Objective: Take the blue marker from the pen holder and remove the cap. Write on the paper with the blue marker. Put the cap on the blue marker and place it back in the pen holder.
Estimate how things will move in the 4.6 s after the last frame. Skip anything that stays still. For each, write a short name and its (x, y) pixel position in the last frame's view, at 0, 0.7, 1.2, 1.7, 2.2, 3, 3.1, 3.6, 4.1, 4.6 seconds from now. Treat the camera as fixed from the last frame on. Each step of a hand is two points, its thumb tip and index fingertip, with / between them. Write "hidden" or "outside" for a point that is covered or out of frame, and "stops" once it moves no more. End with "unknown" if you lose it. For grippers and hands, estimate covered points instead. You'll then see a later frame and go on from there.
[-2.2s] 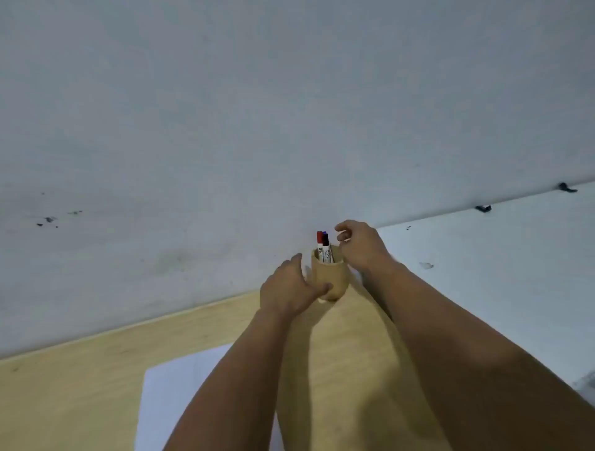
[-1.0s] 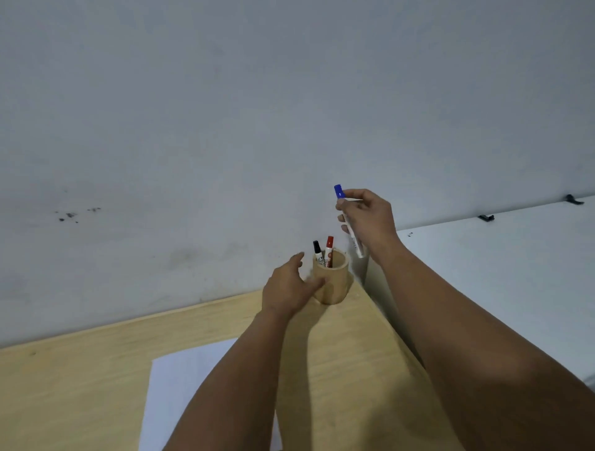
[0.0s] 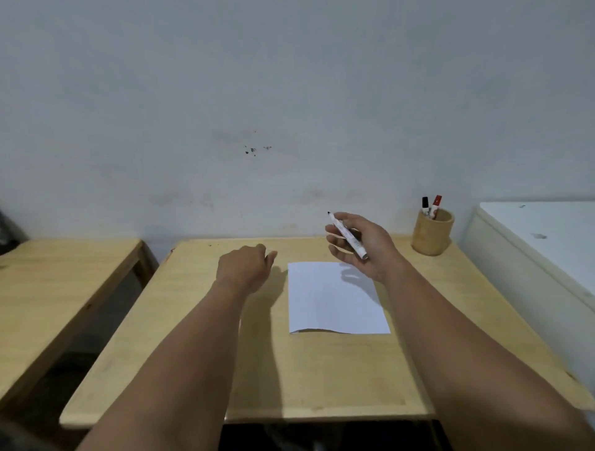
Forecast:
blue whiteboard marker: (349, 236) (343, 238) (324, 263) (313, 254) (309, 255) (313, 249) (312, 246) (323, 233) (322, 247) (330, 241)
blue marker cap: hidden (273, 270) (269, 267) (269, 267) (269, 267) (269, 267) (269, 267) (276, 245) (289, 221) (314, 222)
left hand: (272, 250)/(259, 258) (287, 268)/(274, 265) (300, 319)/(292, 282) (299, 317)/(287, 278) (300, 324)/(277, 279) (270, 271)/(261, 254) (270, 269)/(266, 254) (271, 239)/(273, 239) (284, 214)/(288, 216) (312, 215)/(316, 217)
right hand: (343, 228)/(334, 220) (331, 231)/(325, 230) (305, 248)/(306, 260) (299, 255)/(301, 264) (294, 257)/(295, 267) (295, 247)/(301, 258) (290, 239)/(299, 253) (325, 257)/(305, 228) (313, 236)/(312, 231) (319, 234)/(320, 228)

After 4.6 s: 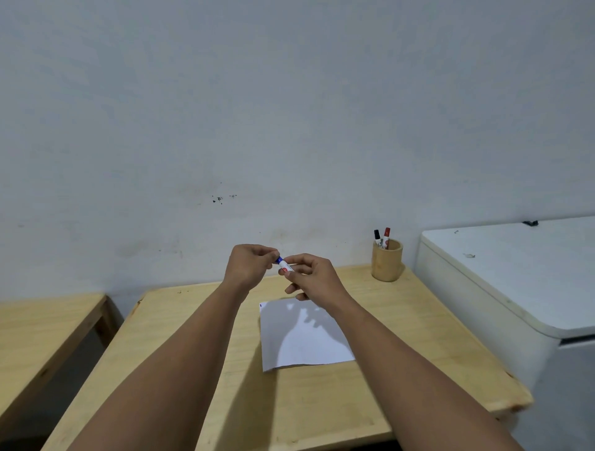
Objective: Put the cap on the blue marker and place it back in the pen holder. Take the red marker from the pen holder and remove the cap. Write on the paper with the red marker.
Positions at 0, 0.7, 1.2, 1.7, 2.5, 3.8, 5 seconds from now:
blue whiteboard marker: (293, 275) (403, 215) (391, 242) stops
blue marker cap: (278, 259) (412, 195) (392, 226) (390, 231) stops
red whiteboard marker: (385, 242) (385, 242) (385, 242) (392, 199) (273, 279) (301, 270) (280, 293)
red marker cap: (387, 232) (387, 232) (393, 207) (401, 179) (247, 265) hidden (235, 303)
left hand: (276, 253)/(279, 255) (381, 256)/(360, 235) (398, 259)/(377, 249) (389, 259)/(367, 239) (247, 240)/(244, 273) (263, 310)/(248, 306) (272, 354)/(247, 313)
right hand: (283, 270)/(284, 264) (401, 207)/(408, 203) (384, 229)/(389, 229) (394, 182)/(396, 185) (252, 267)/(254, 276) (286, 267)/(283, 274) (267, 296)/(268, 304)

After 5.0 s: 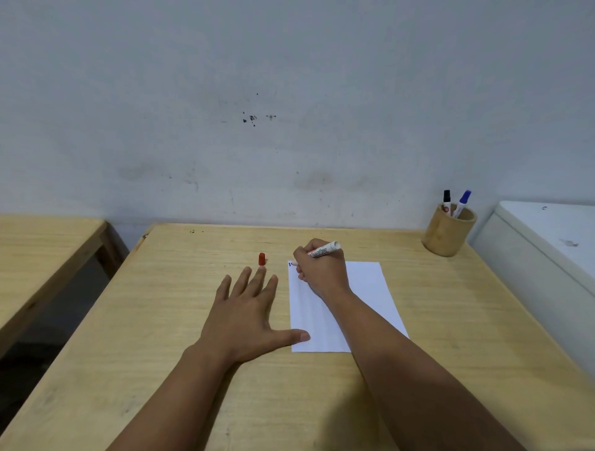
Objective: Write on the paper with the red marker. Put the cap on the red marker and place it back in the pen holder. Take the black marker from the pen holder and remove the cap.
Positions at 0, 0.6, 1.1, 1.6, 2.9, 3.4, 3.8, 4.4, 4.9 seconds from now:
red whiteboard marker: (318, 253) (327, 249) (337, 233) (346, 237) (504, 184) hidden hidden hidden (450, 213)
red marker cap: (262, 259) (262, 259) (281, 235) (305, 203) (524, 153) hidden hidden hidden (450, 206)
black whiteboard marker: (446, 207) (446, 207) (446, 207) (446, 207) (446, 207) (446, 207) (452, 202) (438, 203) (309, 229)
black marker cap: (447, 195) (447, 195) (447, 195) (447, 195) (447, 195) (447, 195) (451, 190) (417, 171) (281, 211)
left hand: (307, 331)/(276, 272) (301, 306)/(276, 269) (261, 255)/(263, 255) (296, 196)/(305, 198) (453, 220)/(430, 183) (466, 234)/(444, 209) (467, 234)/(444, 209) (402, 164)/(393, 194) (272, 190)/(268, 220)
right hand: (300, 254)/(302, 265) (303, 244)/(309, 256) (302, 231)/(316, 238) (340, 232)/(338, 222) (503, 172)/(506, 167) (454, 189)/(461, 175) (451, 193)/(454, 196) (424, 184)/(416, 188) (304, 227)/(300, 231)

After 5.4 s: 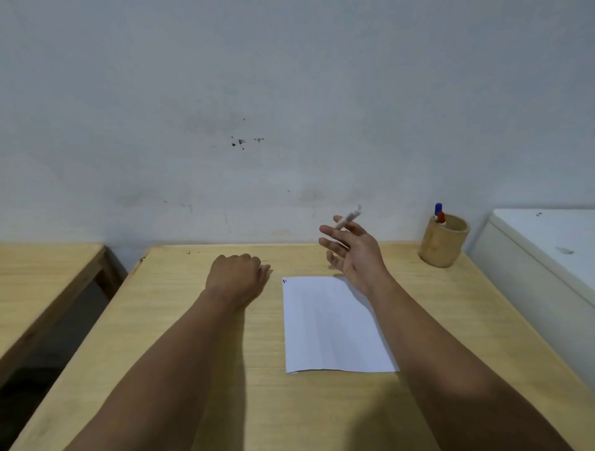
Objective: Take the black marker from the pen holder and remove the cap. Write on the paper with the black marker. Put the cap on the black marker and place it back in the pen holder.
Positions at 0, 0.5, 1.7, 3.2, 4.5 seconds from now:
black whiteboard marker: (346, 220) (336, 250) (313, 270) (305, 240) (487, 193)
black marker cap: (264, 252) (256, 274) (255, 275) (275, 205) (498, 160)
left hand: (268, 266)/(252, 273) (289, 311)/(270, 290) (296, 361)/(271, 287) (273, 193)/(276, 201) (452, 236)/(421, 203)
right hand: (333, 232)/(333, 222) (320, 245)/(314, 251) (298, 271)/(302, 285) (304, 241)/(303, 222) (487, 180)/(495, 175)

